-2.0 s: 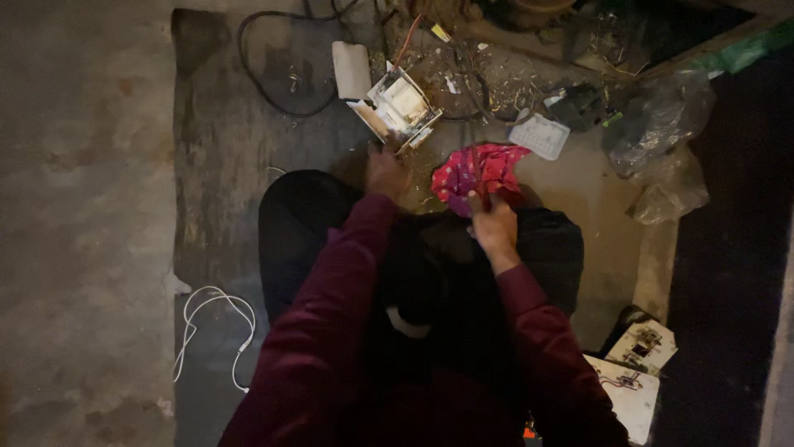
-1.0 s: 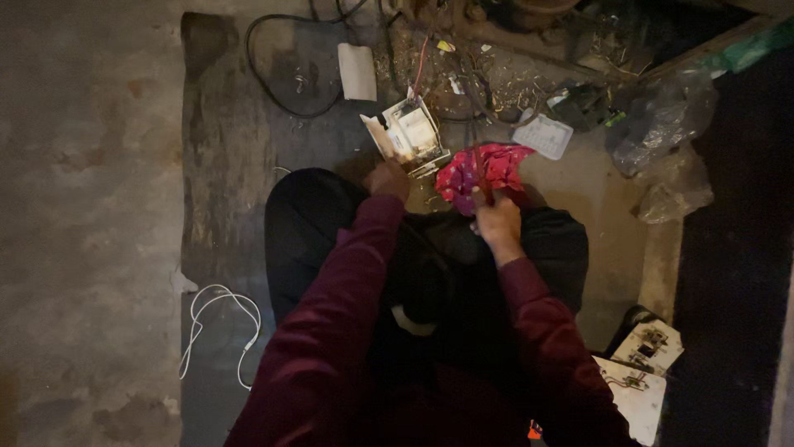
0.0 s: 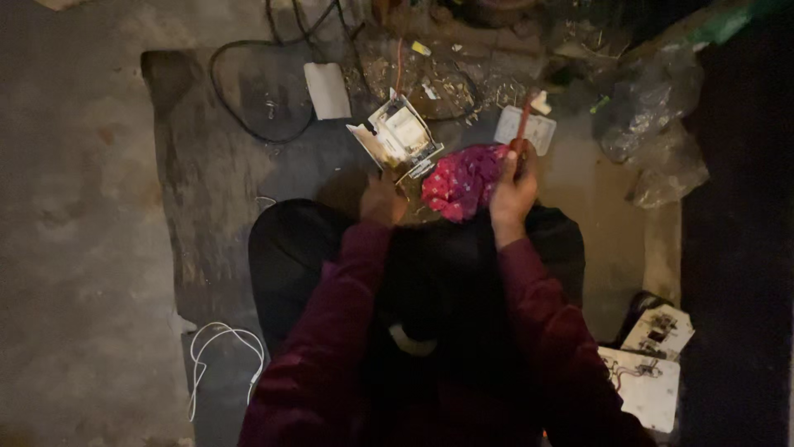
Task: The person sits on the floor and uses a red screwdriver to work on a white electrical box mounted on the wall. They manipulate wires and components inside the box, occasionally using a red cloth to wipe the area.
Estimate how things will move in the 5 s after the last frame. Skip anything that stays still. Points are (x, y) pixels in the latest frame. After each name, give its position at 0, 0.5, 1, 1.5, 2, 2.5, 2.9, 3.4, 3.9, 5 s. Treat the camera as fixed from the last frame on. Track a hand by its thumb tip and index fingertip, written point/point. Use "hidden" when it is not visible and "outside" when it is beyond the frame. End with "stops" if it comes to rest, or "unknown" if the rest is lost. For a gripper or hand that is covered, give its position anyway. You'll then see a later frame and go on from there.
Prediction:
white plastic electrical box: (397, 137) (397, 139) (374, 133) (356, 134) (360, 137) (360, 130) stops
red screwdriver: (522, 124) (509, 130) (459, 137) (444, 149) stops
black and cream relay module: (548, 97) (548, 97) (548, 97) (548, 97) (530, 119) (452, 202) (447, 186) (457, 177) (498, 165) (442, 182)
left hand: (401, 187)/(389, 165) (401, 191)/(390, 167) (383, 174)/(356, 165) (394, 192)/(371, 154) (401, 190)/(388, 155) (443, 216)/(446, 177) (424, 174)/(428, 163) (423, 175)/(431, 164) (422, 180)/(419, 165) (423, 180)/(421, 176)
right hand: (510, 152)/(522, 140) (502, 155)/(507, 146) (465, 185)/(480, 163) (499, 142)/(525, 108) (533, 125)/(543, 118) (487, 150)/(486, 164) (480, 154)/(485, 136) (481, 164)/(453, 166) (527, 156)/(488, 147) (459, 175)/(440, 173)

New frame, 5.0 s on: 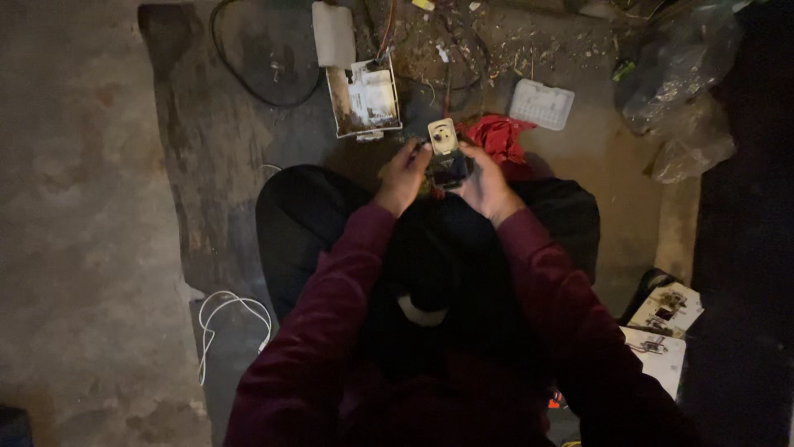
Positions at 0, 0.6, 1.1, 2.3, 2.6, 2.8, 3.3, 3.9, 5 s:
black and cream relay module: (447, 153) (450, 158) (461, 152) (550, 51) (546, 18) outside outside outside hidden
left hand: (427, 150)/(425, 145) (443, 165)/(426, 144) (422, 146)/(412, 132) (442, 32)/outside outside outside (430, 7)/outside (462, 9)/outside outside
right hand: (465, 147)/(445, 144) (459, 147)/(448, 144) (498, 129)/(465, 132) (581, 38)/(591, 19) outside outside outside outside outside

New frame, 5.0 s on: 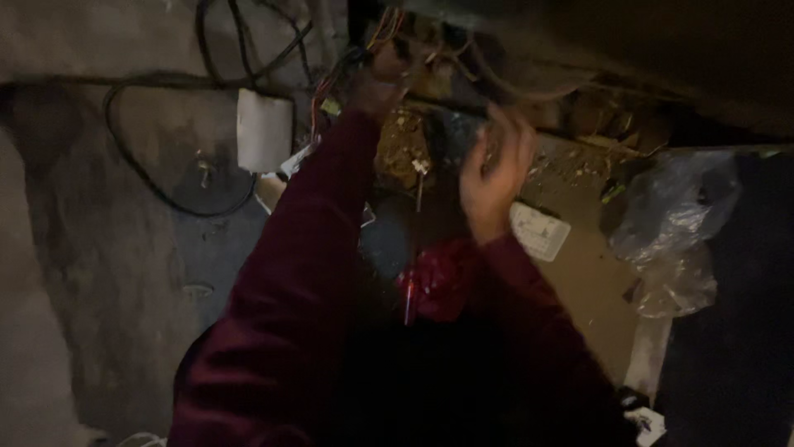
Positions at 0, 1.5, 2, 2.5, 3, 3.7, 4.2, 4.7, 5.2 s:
left hand: (413, 82)/(396, 40) (399, 83)/(385, 42) (400, 86)/(387, 44) (402, 86)/(389, 43) (410, 73)/(398, 23) (440, 43)/outside (417, 83)/(406, 20) (368, 253)/(359, 213) (335, 184)/(306, 177)
right hand: (485, 133)/(494, 108) (425, 125)/(468, 48) (437, 129)/(464, 49) (452, 114)/(469, 42) (443, 114)/(463, 41) (447, 110)/(460, 37) (440, 105)/(466, 26) (430, 295)/(436, 267) (424, 289)/(425, 269)

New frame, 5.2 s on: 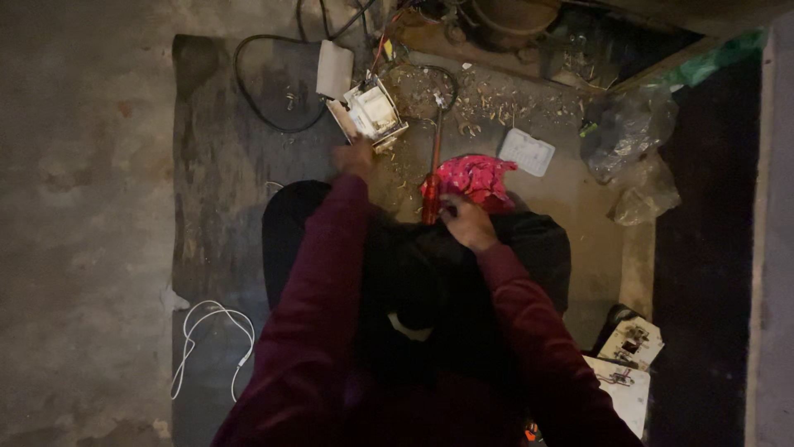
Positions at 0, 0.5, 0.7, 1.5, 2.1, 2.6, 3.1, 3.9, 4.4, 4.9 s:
white plastic electrical box: (367, 115) (367, 115) (375, 110) (424, 201) (432, 203) (436, 199) (439, 183) outside outside outside
left hand: (373, 141)/(351, 140) (370, 130)/(360, 144) (370, 140)/(363, 152) (406, 188)/(392, 159) (405, 181)/(420, 179) (400, 167)/(417, 166) (399, 165)/(394, 142) (412, 10)/outside outside outside
right hand: (442, 212)/(443, 199) (438, 209)/(442, 198) (440, 208)/(443, 195) (425, 216)/(479, 175) (432, 221)/(473, 181) (423, 205)/(480, 166) (448, 172)/(477, 157) (450, 24)/(488, 6) outside outside

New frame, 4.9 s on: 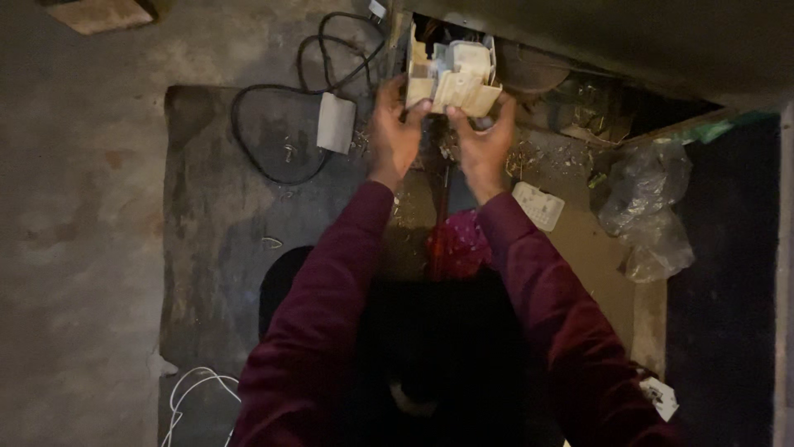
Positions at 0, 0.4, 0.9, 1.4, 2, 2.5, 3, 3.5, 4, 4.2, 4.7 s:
white plastic electrical box: (452, 72) (449, 54) (441, 36) (441, 37) (441, 38) (455, 86) (455, 86) hidden hidden hidden hidden
red screwdriver: (442, 221) (442, 221) (442, 221) (442, 221) (442, 221) (442, 221) (442, 221) (454, 229) (423, 248) (424, 253) (432, 251)
left hand: (426, 104)/(406, 79) (428, 80)/(409, 56) (418, 51)/(378, 5) (419, 37)/(392, 10) (422, 50)/(375, 16) (430, 200)/(419, 180) (436, 286)/(430, 278) (424, 296)/(427, 282) (420, 300)/(426, 278) (420, 301)/(425, 283) (416, 292)/(414, 290)
right hand: (450, 110)/(484, 92) (455, 82)/(486, 63) (450, 64)/(471, 62) (450, 64)/(467, 81) (452, 68)/(469, 81) (463, 138)/(473, 153) (439, 281)/(441, 263) (473, 252)/(466, 257) (447, 280)/(446, 285) (454, 277)/(455, 275) (454, 279)/(459, 274)

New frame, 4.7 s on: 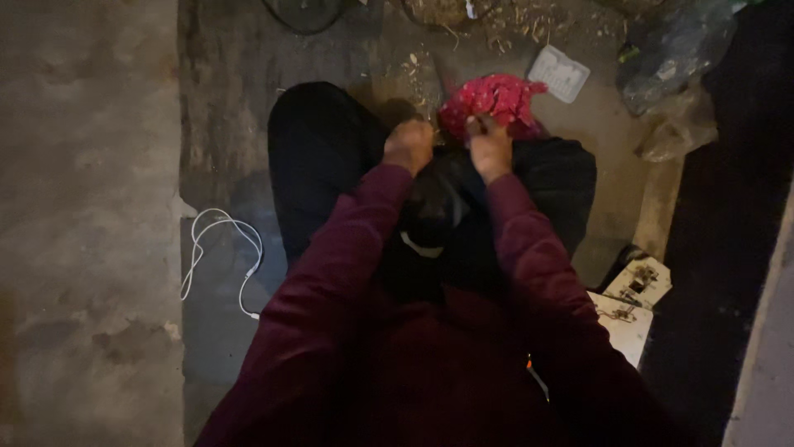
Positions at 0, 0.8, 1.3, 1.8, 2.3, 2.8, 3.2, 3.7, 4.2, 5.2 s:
red screwdriver: (450, 89) (429, 87) (414, 99) (417, 96) (427, 96) (433, 93) (435, 93) (439, 85) (449, 81) (461, 40)
red patterned cloth: (493, 107) (493, 107) (495, 115) (563, 82) (573, 73) stops
left hand: (427, 137)/(425, 135) (451, 119)/(455, 108) (420, 117)/(426, 118) (419, 116)/(425, 111) (426, 125)/(427, 115) (432, 123)/(433, 113) (431, 127)/(431, 110) (435, 118)/(436, 110) (447, 108)/(445, 92) (445, 79)/(451, 82)
right hand: (471, 120)/(477, 117) (462, 124)/(457, 118) (464, 146)/(479, 131) (556, 104)/(584, 98) (458, 139)/(457, 117) (468, 131)/(465, 112) (469, 116)/(477, 114) (479, 113)/(494, 110) (478, 71)/(477, 67) outside

